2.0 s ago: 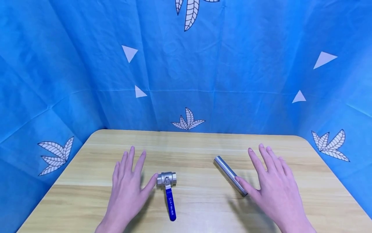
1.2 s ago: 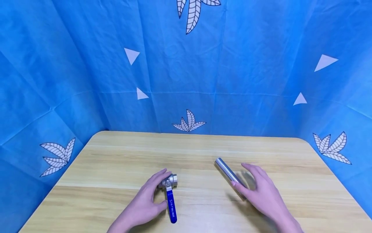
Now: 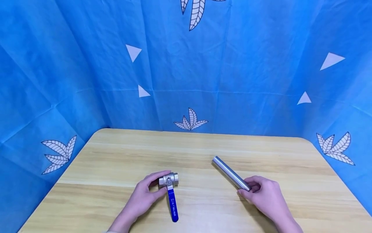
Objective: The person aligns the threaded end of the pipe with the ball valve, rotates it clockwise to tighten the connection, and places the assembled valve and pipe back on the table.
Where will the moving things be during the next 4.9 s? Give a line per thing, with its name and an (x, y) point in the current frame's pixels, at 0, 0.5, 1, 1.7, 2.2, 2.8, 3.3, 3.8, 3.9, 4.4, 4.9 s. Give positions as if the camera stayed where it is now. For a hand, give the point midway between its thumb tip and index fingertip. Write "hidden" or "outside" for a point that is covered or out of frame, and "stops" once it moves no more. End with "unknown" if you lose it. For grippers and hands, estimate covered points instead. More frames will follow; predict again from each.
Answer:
threaded steel pipe: (232, 175) (232, 176) (228, 179) (233, 185) (233, 185) (234, 186) (232, 187) (245, 196) (247, 198) (248, 202) (245, 193)
right hand: (238, 189) (238, 193) (232, 191) (231, 177) (233, 180) (232, 182) (232, 184) (246, 197) (249, 201) (250, 205) (247, 192)

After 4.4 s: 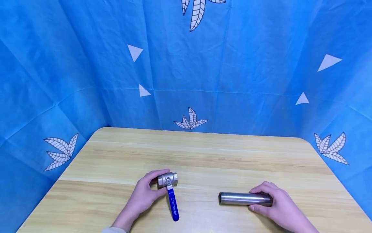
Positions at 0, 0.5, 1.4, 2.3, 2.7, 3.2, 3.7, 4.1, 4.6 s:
metal ball valve with blue handle: (169, 181) (168, 175) (176, 169) (179, 174) (177, 174) (178, 175) (177, 175) (176, 174) (179, 176)
threaded steel pipe: (245, 199) (242, 190) (228, 171) (220, 175) (218, 176) (219, 176) (216, 179) (216, 177) (219, 179)
left hand: (166, 181) (165, 176) (171, 166) (177, 174) stops
right hand: (247, 202) (244, 190) (237, 169) (228, 173) (225, 174) (225, 172) (225, 171) (222, 175) (226, 172)

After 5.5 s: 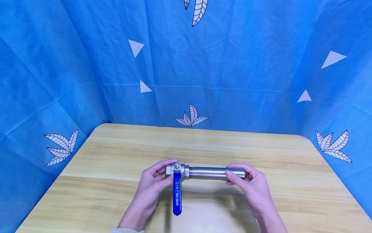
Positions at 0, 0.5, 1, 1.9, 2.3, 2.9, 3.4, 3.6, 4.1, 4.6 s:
left hand: (176, 170) (176, 177) (178, 181) (176, 177) stops
right hand: (224, 172) (220, 173) (221, 170) (222, 173) (223, 173) (226, 179) (225, 178) (224, 175) (223, 175) (223, 178)

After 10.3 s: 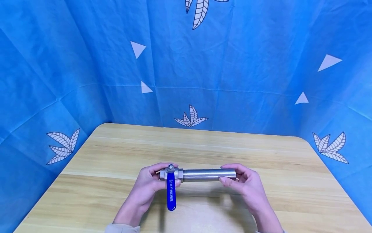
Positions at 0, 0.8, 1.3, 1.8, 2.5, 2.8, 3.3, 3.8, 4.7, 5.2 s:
right hand: (219, 175) (218, 178) (217, 179) (215, 182) (213, 179) (215, 179) (215, 177) (215, 174) (215, 175) (214, 179)

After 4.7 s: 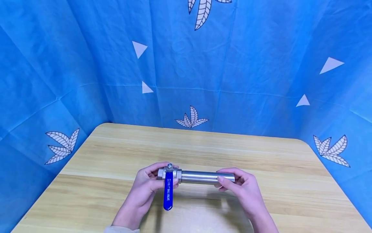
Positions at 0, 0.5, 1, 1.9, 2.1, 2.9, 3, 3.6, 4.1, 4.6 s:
left hand: (172, 173) (172, 172) (173, 174) (172, 173) (172, 173) (170, 171) (171, 172) (175, 180) stops

